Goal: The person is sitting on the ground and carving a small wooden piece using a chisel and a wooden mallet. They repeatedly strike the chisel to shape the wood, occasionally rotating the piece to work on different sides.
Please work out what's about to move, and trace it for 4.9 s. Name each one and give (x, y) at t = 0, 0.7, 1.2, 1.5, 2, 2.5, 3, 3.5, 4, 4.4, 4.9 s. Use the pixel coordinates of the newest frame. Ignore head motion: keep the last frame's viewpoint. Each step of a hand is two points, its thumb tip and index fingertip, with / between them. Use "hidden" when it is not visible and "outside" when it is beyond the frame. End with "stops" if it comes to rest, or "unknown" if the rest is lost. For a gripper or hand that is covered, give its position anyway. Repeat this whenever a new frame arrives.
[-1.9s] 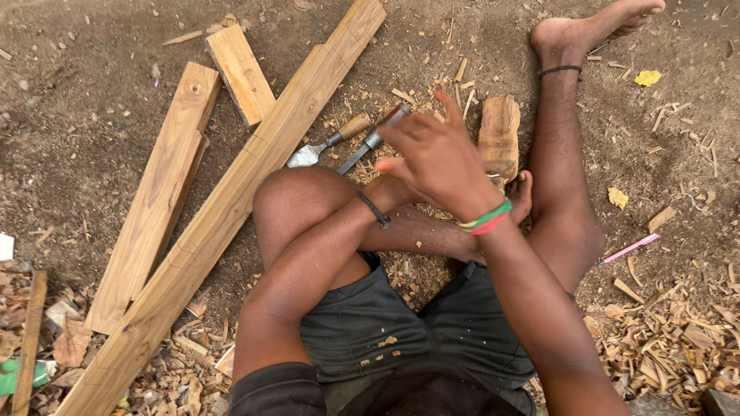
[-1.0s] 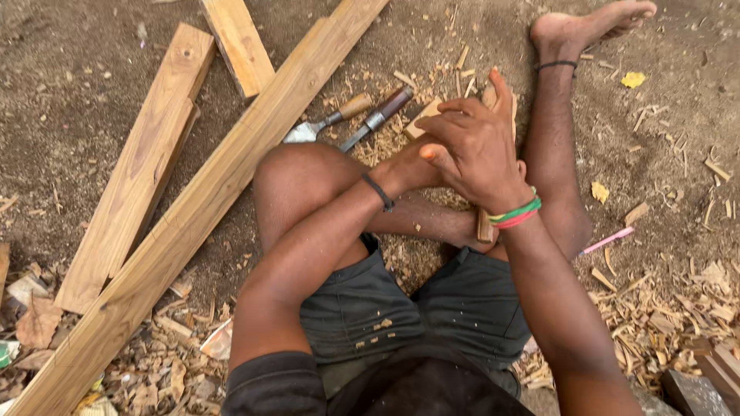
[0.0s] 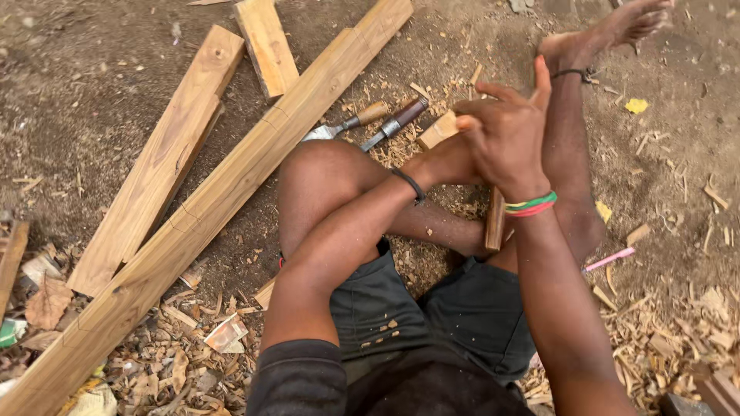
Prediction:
chisel with thick round wooden handle: hidden hidden hidden (509, 145) (505, 136) (503, 145) (500, 141) (497, 137) (495, 133) (529, 113) (511, 119)
left hand: (502, 163)/(502, 147) (498, 163)/(498, 145) (500, 159)/(503, 137) (515, 172)/(518, 145) (511, 157)/(513, 134) (513, 165)/(515, 139) (499, 156)/(506, 132) (479, 156)/(483, 146) (500, 151)/(506, 132) (582, 135)/(564, 108) (547, 166)/(543, 148)
right hand: (459, 108)/(459, 103) (476, 108)/(461, 100) (494, 110)/(470, 96) (596, 116)/(541, 90) (530, 131)/(502, 90) (530, 142)/(490, 87) (470, 132)/(462, 100) (438, 151)/(442, 114) (491, 164)/(489, 119) (483, 150)/(493, 129) (472, 172)/(467, 163)

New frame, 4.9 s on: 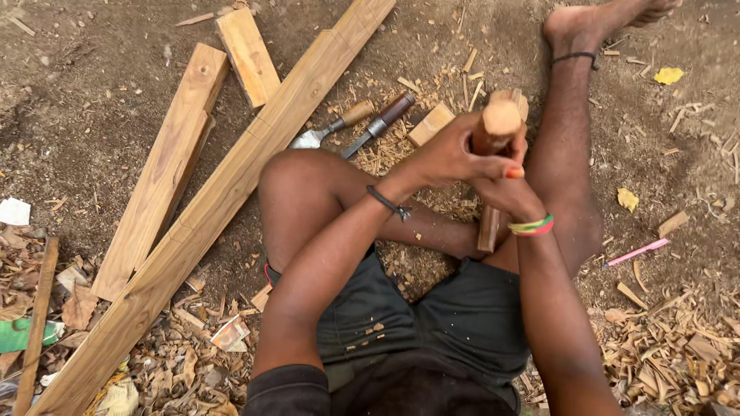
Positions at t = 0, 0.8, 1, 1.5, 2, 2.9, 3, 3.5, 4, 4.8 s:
chisel with thick round wooden handle: (496, 127) (453, 143) (472, 158) (439, 117) (461, 124) (447, 128) (437, 130) (454, 137) (475, 126) (462, 125)
wooden mallet: (494, 202) (509, 153) (513, 156) (660, 164) (611, 225) (602, 256) (592, 255) (591, 252) (587, 250) (586, 245)
left hand: (512, 179)/(512, 159) (489, 162)/(475, 142) (498, 176)/(490, 163) (474, 126)/(465, 124) (495, 135)/(478, 136) (484, 131)/(469, 132) (478, 131)/(461, 134) (484, 140)/(469, 141) (504, 139)/(490, 129) (495, 139)/(478, 135)
right hand: (471, 180)/(467, 172) (494, 185)/(531, 173) (491, 183)/(536, 167) (604, 240)/(580, 195) (530, 257)/(544, 246) (557, 294)/(573, 291) (557, 292)/(590, 281) (552, 290)/(589, 282) (549, 287)/(592, 276) (550, 283)/(600, 265)

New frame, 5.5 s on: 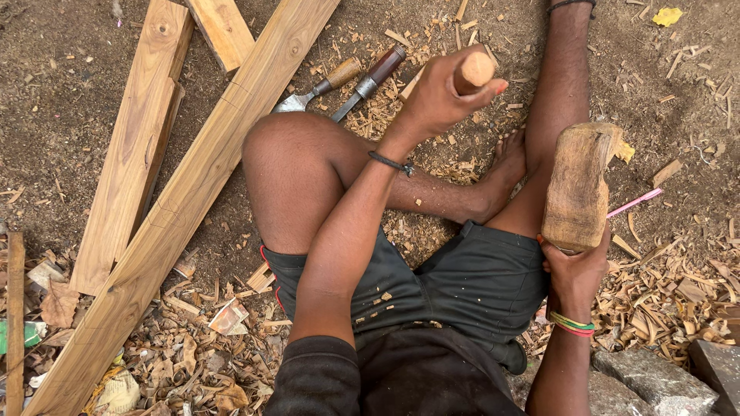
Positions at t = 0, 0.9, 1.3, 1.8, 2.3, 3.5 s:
chisel with thick round wooden handle: (472, 74) (472, 66) (471, 66) (478, 76) (496, 71) hidden
wooden mallet: (579, 196) (721, 175) (723, 139) outside (661, 29) (539, 100)
left hand: (502, 89)/(492, 70) (506, 85)/(494, 71) (504, 83)/(493, 72) (513, 86)/(502, 69) (519, 90)/(509, 72) (483, 95)/(480, 79)
right hand: (542, 237)/(593, 218) (668, 169)/(696, 169) (663, 119)/outside (641, 78)/outside (618, 95)/(710, 2) (577, 139)/(641, 55)

